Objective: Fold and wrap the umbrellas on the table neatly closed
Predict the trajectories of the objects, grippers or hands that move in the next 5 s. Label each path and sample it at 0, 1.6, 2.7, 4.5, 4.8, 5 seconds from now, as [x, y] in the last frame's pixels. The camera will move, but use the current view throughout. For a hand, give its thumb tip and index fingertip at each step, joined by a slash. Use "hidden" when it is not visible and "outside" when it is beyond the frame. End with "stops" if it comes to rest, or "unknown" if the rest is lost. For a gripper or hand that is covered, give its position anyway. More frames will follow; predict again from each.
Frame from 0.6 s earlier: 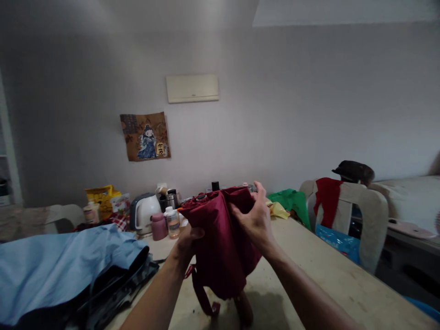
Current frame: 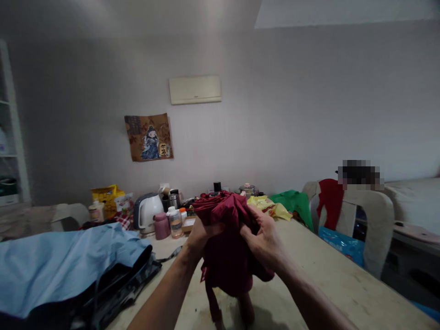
dark red folding umbrella: [228, 246] [251, 254] [253, 246] [235, 223] stops
left hand: [225, 225]/[222, 207] [249, 261]/[257, 225] unknown
right hand: [238, 220]/[233, 211] [277, 258]/[233, 197] [244, 213]/[260, 181] [234, 208]/[238, 203] [246, 206]/[242, 206] [245, 205]/[241, 204]

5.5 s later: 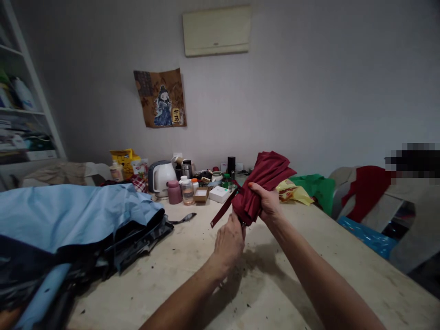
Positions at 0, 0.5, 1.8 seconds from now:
dark red folding umbrella: [253, 195] [243, 208] [255, 216]
left hand: [242, 227]/[237, 209] [229, 208]/[231, 195] unknown
right hand: [250, 184]/[258, 179] [238, 203]/[238, 192] [266, 185]/[275, 165]

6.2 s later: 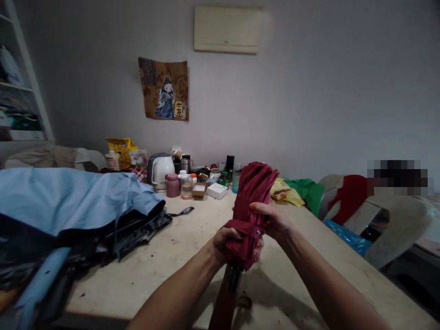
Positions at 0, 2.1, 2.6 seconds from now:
dark red folding umbrella: [248, 222] [278, 247] [256, 225]
left hand: [238, 237]/[259, 237] [269, 288]/[288, 276] [253, 252]/[265, 242]
right hand: [249, 204]/[246, 198] [241, 217]/[239, 218] unknown

